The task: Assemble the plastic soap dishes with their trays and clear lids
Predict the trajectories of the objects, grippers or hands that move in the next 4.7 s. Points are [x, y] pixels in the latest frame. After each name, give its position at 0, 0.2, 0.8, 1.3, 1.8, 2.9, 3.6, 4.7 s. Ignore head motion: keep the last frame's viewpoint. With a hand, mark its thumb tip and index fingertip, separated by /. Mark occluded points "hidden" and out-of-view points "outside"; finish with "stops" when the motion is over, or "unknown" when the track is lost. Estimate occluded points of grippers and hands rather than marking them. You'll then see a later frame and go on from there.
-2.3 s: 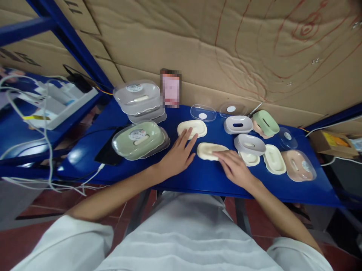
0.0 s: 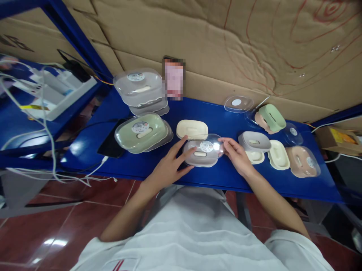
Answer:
cream soap tray: [192, 129] [192, 129] [192, 129] [192, 129] [192, 129] [192, 129] [192, 129] [197, 151]
small gray soap dish: [202, 153] [200, 153] [197, 153] [196, 154] [195, 154] [198, 158] [197, 157] [200, 110]
clear lid with sticker: [207, 146] [201, 149] [198, 150] [197, 151] [196, 152] [199, 156] [198, 154] [200, 105]
left hand: [191, 165]/[196, 148] [191, 165]/[196, 150] [190, 165]/[192, 149] [190, 166]/[191, 151] [189, 167]/[189, 152] [191, 172]/[192, 155] [188, 169]/[192, 158] [196, 167]/[202, 158]
right hand: [226, 140]/[220, 140] [219, 150]/[217, 138] [206, 167]/[198, 152] [205, 169]/[197, 156] [205, 169]/[199, 160] [207, 174]/[203, 164] [213, 167]/[206, 151] [248, 148]/[246, 135]

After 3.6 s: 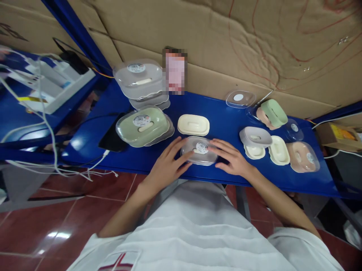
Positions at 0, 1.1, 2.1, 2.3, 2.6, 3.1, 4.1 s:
cream soap tray: [193, 125] [198, 145] hidden hidden hidden hidden hidden
small gray soap dish: [199, 151] [202, 105] stops
small gray soap dish: [256, 137] [253, 137] [205, 145] [205, 145] [205, 145] [204, 146] [208, 131]
clear lid with sticker: [200, 148] [202, 99] stops
clear lid with sticker: [240, 99] [240, 99] [240, 99] [240, 98] [233, 112] [213, 132] [209, 127]
left hand: [189, 163]/[194, 152] [197, 161]/[203, 152] [195, 157]/[198, 149] [195, 157]/[197, 148] [194, 157]/[199, 149] [195, 157]/[193, 135] [193, 155]/[194, 136]
right hand: [214, 161]/[207, 145] [249, 143]/[247, 130] [232, 121]/[230, 105] [241, 107]/[247, 89] [230, 122]/[231, 113] [217, 140]/[214, 127] [215, 142]/[210, 128]

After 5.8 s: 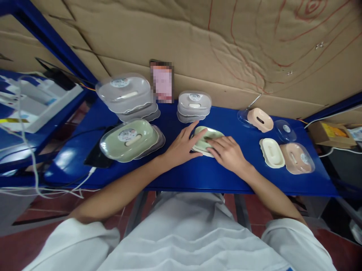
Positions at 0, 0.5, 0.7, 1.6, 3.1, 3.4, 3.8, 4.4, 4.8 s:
cream soap tray: [272, 153] [272, 153] [272, 153] [272, 153] [272, 153] [272, 153] [238, 149] [209, 144] hidden
small green soap dish: [208, 139] [208, 138] [205, 137] [205, 139] [207, 138] [229, 115] stops
clear lid with sticker: [245, 117] [245, 117] [245, 117] [223, 126] [209, 135] [230, 112] stops
small peach soap dish: [260, 120] [260, 120] [260, 120] [260, 120] [260, 120] [260, 120] [260, 120] [233, 137] [208, 139]
left hand: [201, 153]/[205, 131] [200, 150]/[204, 138] [197, 147]/[204, 138] [196, 148]/[200, 132] [199, 149]/[201, 129] [200, 149]/[204, 133] [203, 158]/[213, 147] [200, 152]/[206, 142] [198, 149]/[203, 139]
right hand: [208, 149]/[204, 142] [205, 150]/[200, 143] [205, 149]/[200, 143] [225, 137]/[226, 121] [216, 147]/[210, 134] [246, 128]/[250, 121] [236, 149]/[234, 146] [230, 143]/[231, 135] [207, 152]/[200, 141]

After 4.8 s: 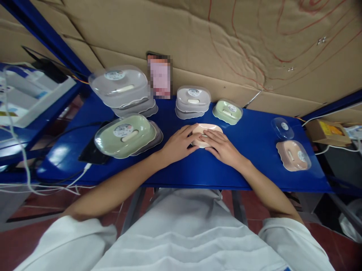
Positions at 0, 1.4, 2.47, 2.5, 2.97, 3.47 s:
small peach soap dish: [206, 135] [208, 140] [229, 141] [236, 140] [254, 121] [254, 121]
clear lid with sticker: [283, 128] [233, 126] [232, 139] [239, 137] [256, 118] [256, 118]
large green lidded soap dish: [124, 135] [124, 135] [124, 135] [124, 135] [124, 135] [177, 145]
left hand: [196, 146]/[202, 136] [200, 150]/[201, 126] [199, 148]/[206, 131] [198, 147]/[206, 131] [137, 150]/[133, 120] [177, 157]/[184, 144]
right hand: [205, 149]/[198, 138] [235, 137]/[237, 119] [235, 153]/[233, 135] [240, 151]/[240, 134] [265, 130]/[275, 115] unknown

